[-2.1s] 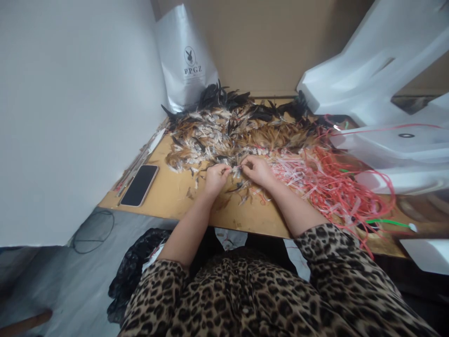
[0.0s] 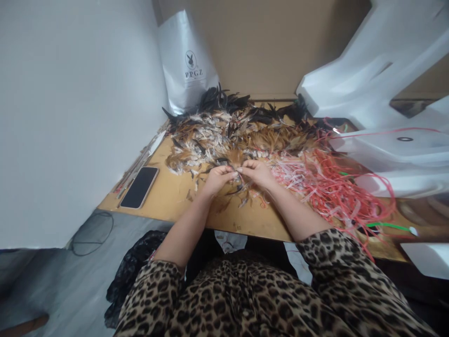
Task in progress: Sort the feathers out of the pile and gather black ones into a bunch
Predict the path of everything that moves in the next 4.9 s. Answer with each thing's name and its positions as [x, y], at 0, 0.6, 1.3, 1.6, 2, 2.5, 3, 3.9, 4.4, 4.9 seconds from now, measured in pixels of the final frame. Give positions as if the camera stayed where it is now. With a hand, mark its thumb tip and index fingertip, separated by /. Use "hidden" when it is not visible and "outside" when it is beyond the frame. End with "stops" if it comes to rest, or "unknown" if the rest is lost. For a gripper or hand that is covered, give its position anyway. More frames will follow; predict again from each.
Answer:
bunch of brown feathers: [236, 161] [236, 161] [263, 140] [286, 131] [277, 139] [276, 138] [280, 136] hidden hidden hidden
bunch of black feathers: hidden hidden hidden hidden hidden hidden hidden [219, 163] [228, 164] [232, 171]
left hand: [238, 174]/[234, 175] [240, 176]/[237, 176] [237, 173]/[236, 171] [236, 173]/[236, 172] [236, 173]/[236, 173] [235, 173]/[236, 173] [230, 167]/[230, 167] [219, 160]/[219, 161] [228, 166]/[228, 167] [233, 175]/[234, 173]
right hand: [237, 170]/[243, 173] [237, 169]/[244, 173] [266, 148]/[272, 154] [285, 139]/[295, 143] [282, 144]/[288, 150] [283, 143]/[284, 143] [291, 136]/[293, 133] [243, 173]/[236, 172] [239, 169]/[239, 170] [239, 167]/[237, 168]

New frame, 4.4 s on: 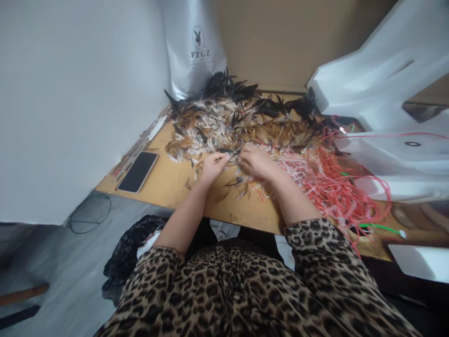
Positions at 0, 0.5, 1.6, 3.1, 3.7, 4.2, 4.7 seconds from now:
slender black feather: [235, 183] [235, 183] [235, 183] [235, 183] [235, 183] [235, 182] [234, 164]
left hand: [230, 158]/[230, 159] [234, 167]/[235, 165] [230, 163]/[228, 161] [230, 160]/[230, 158] [233, 161]/[232, 161] [228, 157]/[227, 157] [227, 156]/[226, 156]
right hand: [241, 161]/[241, 163] [240, 160]/[239, 160] [239, 165]/[239, 168] [233, 155]/[235, 156] [232, 156]/[234, 158] [243, 175]/[243, 176] [237, 168]/[239, 170]

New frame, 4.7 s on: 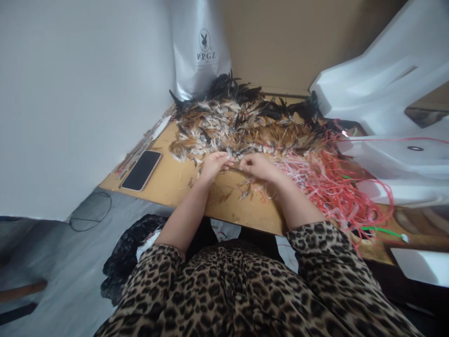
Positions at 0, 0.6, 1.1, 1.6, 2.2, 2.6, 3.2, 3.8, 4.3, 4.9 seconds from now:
bunch of black feathers: [233, 157] [234, 156] [234, 156] [233, 153] [235, 155] [236, 157] [235, 155] [233, 156] [218, 147] [216, 146]
left hand: [231, 157]/[230, 157] [234, 160]/[234, 160] [236, 162]/[234, 160] [232, 158]/[230, 155] [233, 159]/[232, 158] [236, 162]/[235, 160] [235, 161]/[234, 159] [237, 164]/[236, 164] [219, 149]/[218, 149] [216, 149]/[215, 148]
right hand: [240, 168]/[242, 171] [240, 154]/[242, 156] [238, 154]/[240, 157] [235, 161]/[236, 157] [242, 154]/[244, 157] [239, 153]/[242, 157] [236, 156]/[239, 159] [238, 153]/[244, 158] [241, 156]/[242, 159] [238, 148]/[237, 149]

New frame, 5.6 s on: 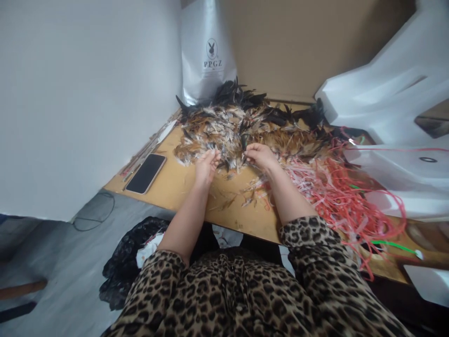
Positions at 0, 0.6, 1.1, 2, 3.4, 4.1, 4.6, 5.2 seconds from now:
bunch of black feathers: [218, 150] [213, 150] [218, 155] [223, 152] [230, 155] [231, 156] [227, 155] [233, 157]
left hand: [216, 152]/[215, 152] [212, 151]/[212, 151] [217, 151]/[216, 152] [225, 154]/[223, 155] [229, 158]/[230, 158] [234, 162]/[234, 163] [224, 155]/[224, 156] [231, 159]/[231, 160]
right hand: [243, 154]/[246, 152] [233, 136]/[231, 129] [236, 161]/[236, 162] [245, 157]/[242, 157] [233, 153]/[237, 157] [234, 154]/[235, 156] [239, 168]/[242, 170] [239, 156]/[240, 157]

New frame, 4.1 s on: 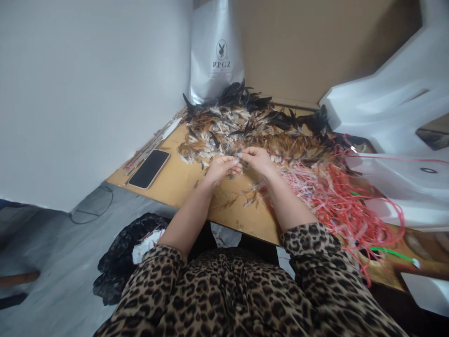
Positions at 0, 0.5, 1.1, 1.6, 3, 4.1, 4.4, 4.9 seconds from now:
bunch of black feathers: [236, 155] [231, 155] [238, 157] [237, 157] [216, 145] [232, 153] [233, 154] [238, 157]
left hand: [238, 161]/[238, 163] [229, 154]/[229, 155] [235, 159]/[235, 160] [238, 161]/[238, 161] [215, 147]/[215, 149] [230, 155]/[229, 156] [230, 154]/[229, 155] [236, 160]/[234, 160]
right hand: [239, 154]/[240, 156] [242, 168]/[245, 170] [244, 156]/[244, 157] [239, 157]/[239, 158] [231, 164]/[234, 162] [249, 152]/[247, 151] [238, 155]/[238, 157] [240, 155]/[243, 159]

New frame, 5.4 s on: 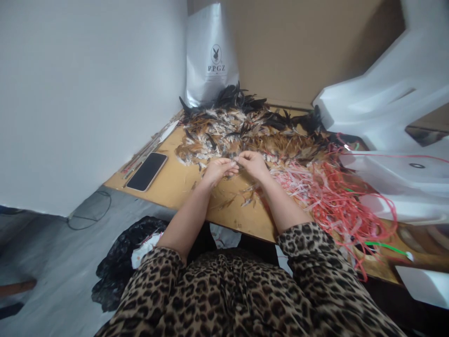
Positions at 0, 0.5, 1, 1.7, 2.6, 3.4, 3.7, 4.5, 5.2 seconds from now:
left hand: [236, 164]/[236, 165] [227, 156]/[227, 158] [228, 157]/[229, 159] [233, 160]/[232, 162] [236, 163]/[234, 163] [227, 157]/[227, 158] [229, 158]/[228, 159] [232, 161]/[232, 161] [231, 163]/[231, 162]
right hand: [235, 158]/[237, 163] [243, 162]/[244, 165] [243, 159]/[243, 161] [234, 162]/[235, 162] [235, 158]/[237, 160] [239, 162]/[239, 161] [242, 157]/[241, 159] [235, 158]/[236, 159] [237, 158]/[236, 157]

